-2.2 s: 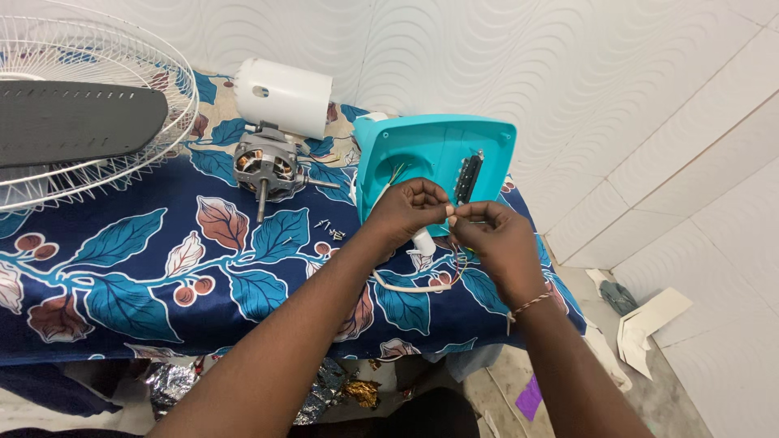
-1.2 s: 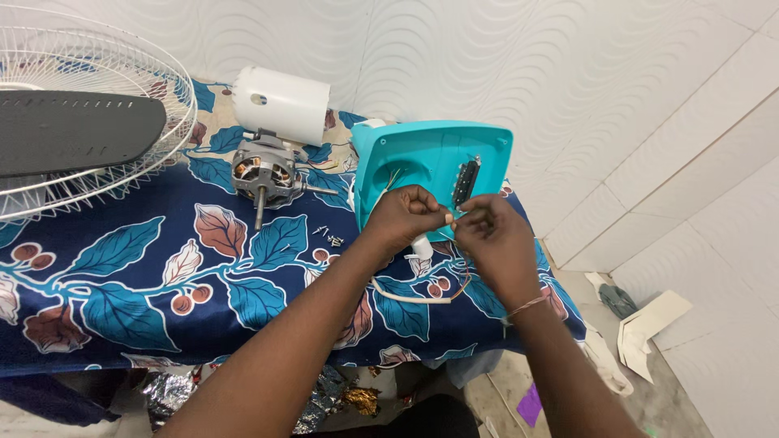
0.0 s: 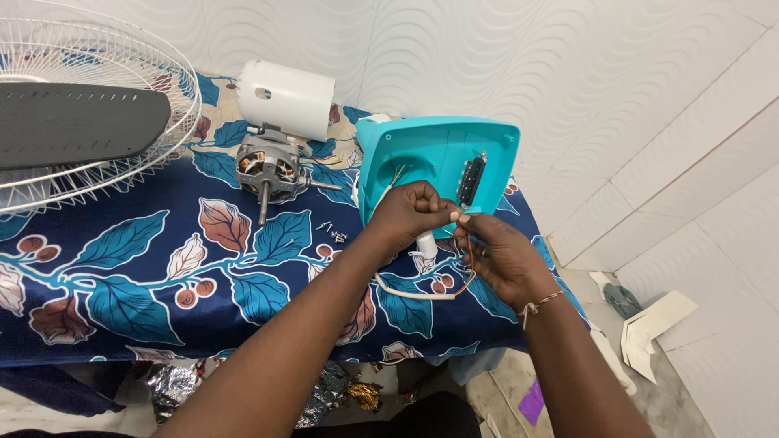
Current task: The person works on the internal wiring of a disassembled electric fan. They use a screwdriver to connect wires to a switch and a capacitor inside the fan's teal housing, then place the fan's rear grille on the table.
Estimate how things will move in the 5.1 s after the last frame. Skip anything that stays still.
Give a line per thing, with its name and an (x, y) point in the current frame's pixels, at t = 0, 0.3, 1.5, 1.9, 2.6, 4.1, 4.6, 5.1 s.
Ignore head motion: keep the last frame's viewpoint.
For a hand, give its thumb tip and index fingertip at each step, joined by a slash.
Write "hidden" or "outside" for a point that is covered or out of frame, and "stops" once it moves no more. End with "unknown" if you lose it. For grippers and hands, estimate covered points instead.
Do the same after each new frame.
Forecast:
white cylindrical capacitor: (426, 245) (426, 244) (432, 244) (432, 243) (449, 221) (437, 185) (436, 180) (433, 186)
left hand: (453, 215)/(437, 211) (455, 217)/(443, 209) (444, 211)/(444, 205) (408, 254)/(410, 243) (436, 214)/(433, 210) (439, 177)/(431, 164) (435, 173)/(435, 160) (433, 179)/(432, 159)
right hand: (466, 218)/(457, 222) (462, 220)/(465, 223) (503, 234)/(503, 222) (507, 234)/(506, 224) (499, 240)/(500, 231) (433, 197)/(442, 177) (442, 181)/(451, 151) (331, 218)/(321, 214)

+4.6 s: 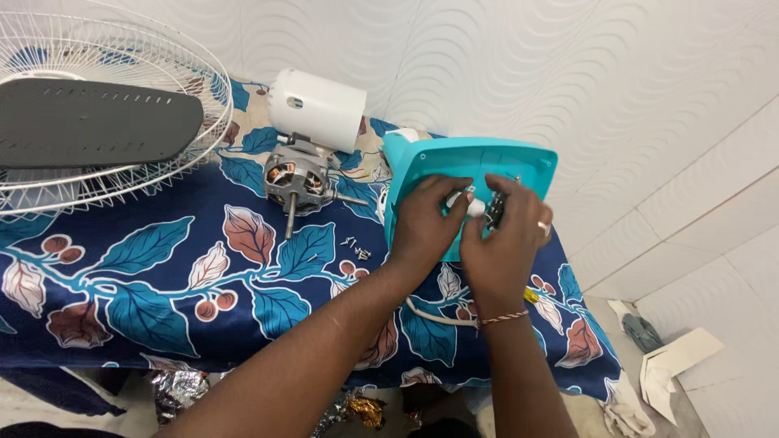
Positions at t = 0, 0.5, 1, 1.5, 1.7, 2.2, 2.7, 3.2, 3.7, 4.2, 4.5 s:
left hand: (468, 198)/(467, 183) (464, 204)/(464, 182) (467, 197)/(467, 182) (467, 204)/(465, 177) (463, 200)/(463, 182) (464, 202)/(462, 184) (461, 200)/(462, 187) (462, 203)/(457, 195) (462, 204)/(469, 186) stops
right hand: (476, 208)/(489, 179) (358, 236)/(348, 231) (349, 264)/(345, 241) (384, 215)/(393, 206) (470, 196)/(478, 193) (472, 203)/(476, 202) (468, 197)/(470, 194) (467, 198)/(468, 197) (468, 197)/(469, 191) (479, 207)/(483, 200) (526, 241)/(526, 236)

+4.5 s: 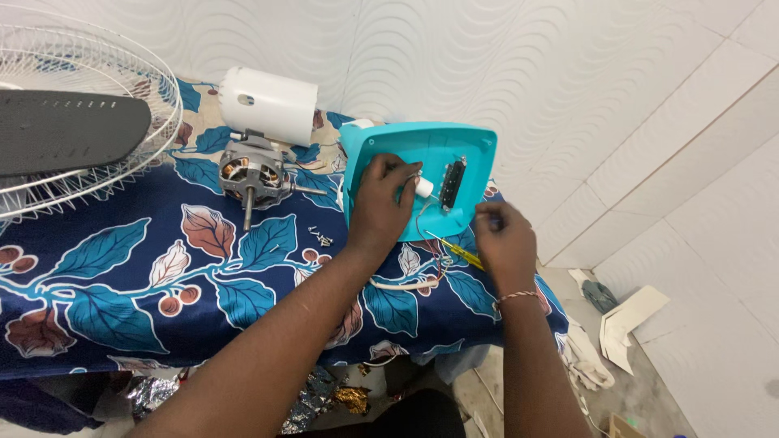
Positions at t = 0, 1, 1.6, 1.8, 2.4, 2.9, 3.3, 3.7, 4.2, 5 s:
white cylindrical capacitor: (421, 187) (421, 188) (422, 189) (421, 188) (421, 189) (420, 190) (420, 190) (424, 190) (432, 194) (441, 194)
yellow screwdriver: (460, 252) (515, 239) (446, 207) (443, 206) (442, 205) (442, 209) (439, 210) (439, 214) (450, 225) (475, 237)
right hand: (480, 212)/(480, 208) (512, 246)/(519, 242) (438, 229)/(450, 215) (436, 227)/(447, 215) (436, 224)/(449, 213) (437, 225)/(451, 215) (436, 224)/(449, 214) (435, 225)/(442, 211) (438, 230)/(445, 210) (454, 218)/(449, 243)

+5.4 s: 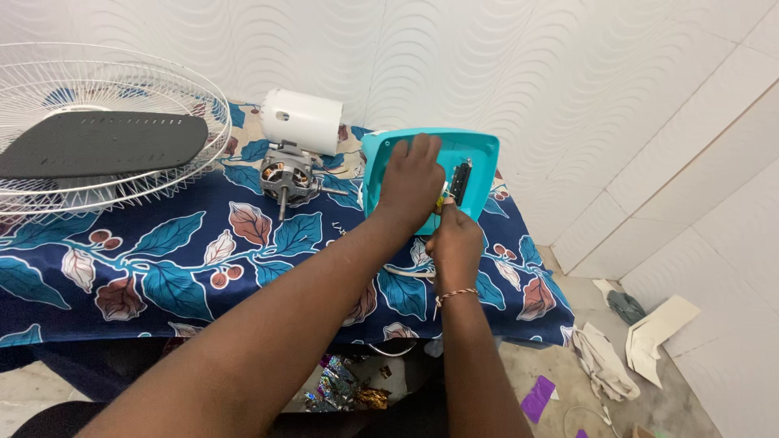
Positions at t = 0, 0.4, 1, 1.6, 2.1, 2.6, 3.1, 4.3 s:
left hand: (426, 190)/(420, 183) (420, 173)/(413, 184) (414, 168)/(415, 172) (409, 161)/(408, 166) (411, 160)/(412, 164) (409, 163)/(410, 166) (405, 164)/(405, 171) (419, 168)/(416, 172)
right hand: (450, 199)/(427, 214) (447, 197)/(428, 208) (442, 204)/(431, 212) (433, 205)/(446, 206) (435, 196)/(429, 205) (437, 198)/(420, 207) (428, 198)/(435, 203) (436, 200)/(426, 199)

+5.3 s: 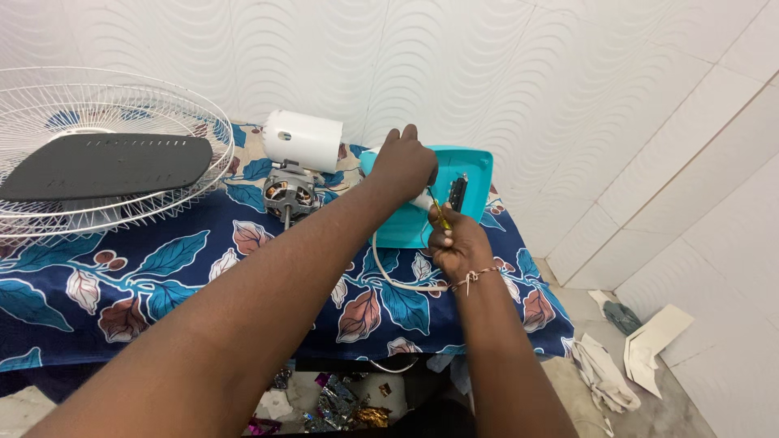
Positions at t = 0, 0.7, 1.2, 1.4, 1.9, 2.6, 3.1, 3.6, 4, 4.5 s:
yellow screwdriver: (441, 215) (439, 203) (440, 203) (441, 200) (460, 215) (482, 242) (472, 223) stops
white cable with coloured wires: (403, 286) (403, 286) (403, 286) (403, 286) (403, 286) (403, 286) (435, 277) (440, 272) (455, 252) (444, 262)
left hand: (421, 180)/(422, 184) (417, 179)/(421, 185) (418, 181)/(422, 184) (418, 182)/(423, 185) (417, 183)/(424, 186) (457, 219)/(464, 214) (453, 254)/(455, 245) (450, 245)/(451, 238) (449, 233)/(449, 229) (442, 229)/(441, 226)
right hand: (445, 198)/(439, 203) (441, 197)/(442, 207) (440, 201)/(448, 207) (442, 197)/(449, 196) (461, 214)/(467, 210) (477, 241)/(478, 237) (455, 262)/(457, 241) (452, 253)/(458, 237) (472, 214)/(480, 204) (476, 223)/(493, 206)

